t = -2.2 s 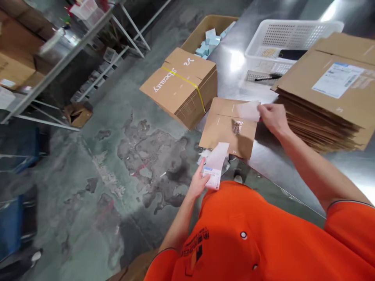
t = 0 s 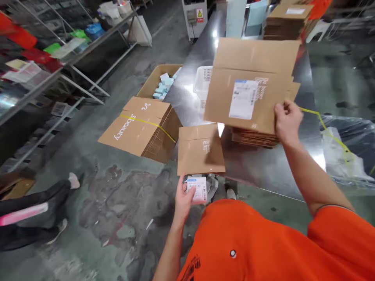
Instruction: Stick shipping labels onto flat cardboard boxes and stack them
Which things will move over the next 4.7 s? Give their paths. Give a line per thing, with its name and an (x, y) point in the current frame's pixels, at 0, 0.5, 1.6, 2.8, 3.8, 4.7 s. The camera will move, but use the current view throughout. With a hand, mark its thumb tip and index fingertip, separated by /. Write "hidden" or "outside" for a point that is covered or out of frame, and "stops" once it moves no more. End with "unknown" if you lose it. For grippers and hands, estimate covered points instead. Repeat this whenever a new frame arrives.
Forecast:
strip of shipping labels: (197, 190) (208, 185) (184, 174) (211, 191) (182, 178) (202, 178)
flat cardboard box: (252, 82) (261, 95) (261, 95) hidden hidden hidden
flat cardboard box: hidden hidden hidden (200, 149) (200, 149) (265, 84)
white shipping label: (243, 99) (257, 99) (257, 99) hidden hidden hidden
white shipping label: hidden (205, 178) (201, 148) (259, 93) (259, 93) hidden
white shipping label: hidden hidden hidden (205, 171) (203, 154) (261, 87)
left hand: (195, 187)/(182, 175) (206, 179)/(186, 167) (181, 180)/(182, 180) (208, 185)/(205, 178) (183, 180)/(183, 177) (206, 182)/(207, 185)
right hand: (275, 109)/(273, 107) (207, 180)/(205, 175) (193, 166)/(190, 156) (204, 168)/(208, 167) (194, 159)/(192, 150) (285, 94)/(288, 97)

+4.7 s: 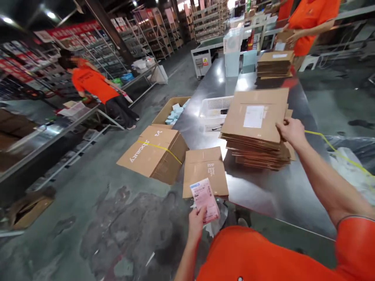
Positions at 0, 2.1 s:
strip of shipping labels: (205, 200) (184, 200)
flat cardboard box: (256, 115) (246, 119)
white shipping label: (202, 192) (203, 175)
left hand: (208, 204)/(210, 208) (187, 209)/(189, 208)
right hand: (274, 122)/(278, 124) (198, 185)/(196, 176)

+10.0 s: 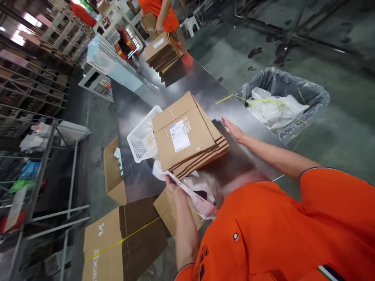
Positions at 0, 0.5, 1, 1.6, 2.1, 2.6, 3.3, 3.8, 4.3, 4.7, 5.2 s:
strip of shipping labels: (190, 195) hidden hidden (189, 160) (202, 213) outside (196, 253) (197, 241) (192, 229) (196, 243) (209, 227)
stack of labeled flat boxes: (190, 140) (196, 130) (192, 112) (192, 106) (195, 107) stops
flat cardboard box: (174, 209) (174, 209) (174, 209) (174, 209) (182, 209) (184, 200) stops
white shipping label: hidden hidden hidden hidden hidden hidden hidden hidden hidden (193, 243) (194, 216)
right hand: (223, 120)/(218, 120) (220, 122)/(216, 130) (219, 89)/(215, 86) (196, 95)/(197, 83) (187, 207)/(193, 200) outside (178, 258)/(189, 248) (191, 233)/(193, 225) (185, 224)/(189, 221) (190, 236)/(194, 231) (186, 206)/(189, 206)

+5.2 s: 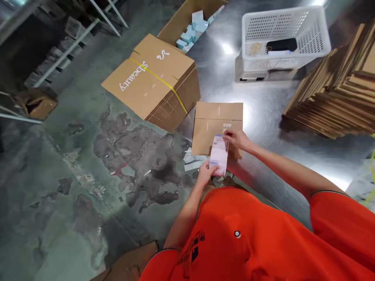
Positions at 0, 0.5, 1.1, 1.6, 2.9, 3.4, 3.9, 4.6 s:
strip of shipping labels: (217, 165) (192, 160) (199, 153) (234, 156) (193, 155) (199, 150) (233, 156) (214, 166)
flat cardboard box: (218, 128) (218, 128) (224, 129) outside (361, 50) (361, 50) hidden hidden
flat cardboard box: hidden hidden hidden (217, 131) (217, 131) (229, 128) outside outside
white shipping label: (220, 148) (214, 136) (225, 137) outside hidden outside hidden hidden
white shipping label: hidden (189, 151) (197, 143) (237, 147) (217, 134) (228, 133) outside hidden
white shipping label: hidden hidden hidden hidden (189, 147) (196, 141) (233, 145) (213, 163)
left hand: (219, 164)/(215, 165) (191, 163)/(192, 166) (201, 158)/(201, 157) (238, 162)/(233, 162) (191, 161)/(192, 163) (204, 162)/(203, 164) (237, 165)/(228, 172) (217, 160)/(214, 158)
right hand: (223, 136)/(222, 139) (206, 136)/(208, 124) (256, 137)/(254, 133) outside (206, 146)/(206, 135) (259, 137)/(259, 131) outside (217, 159)/(217, 160)

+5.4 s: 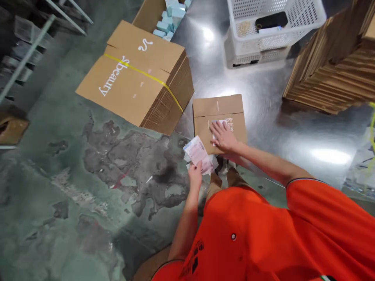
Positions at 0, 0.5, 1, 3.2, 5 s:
strip of shipping labels: (199, 155) (200, 152) (243, 154) (235, 155) (205, 154)
flat cardboard box: (220, 124) (232, 124) outside hidden hidden
flat cardboard box: hidden hidden (229, 130) outside outside
flat cardboard box: hidden hidden hidden (228, 132) (219, 126)
white shipping label: (220, 133) (234, 129) outside hidden hidden
white shipping label: (195, 148) (193, 144) (241, 144) outside hidden
white shipping label: hidden hidden hidden (233, 140) (220, 133)
left hand: (204, 164)/(203, 164) (209, 159)/(208, 161) (251, 160)/(243, 165) (239, 158)/(235, 157) (208, 161)/(208, 159)
right hand: (212, 144)/(209, 132) (273, 123)/(267, 120) outside outside (238, 142)/(238, 137)

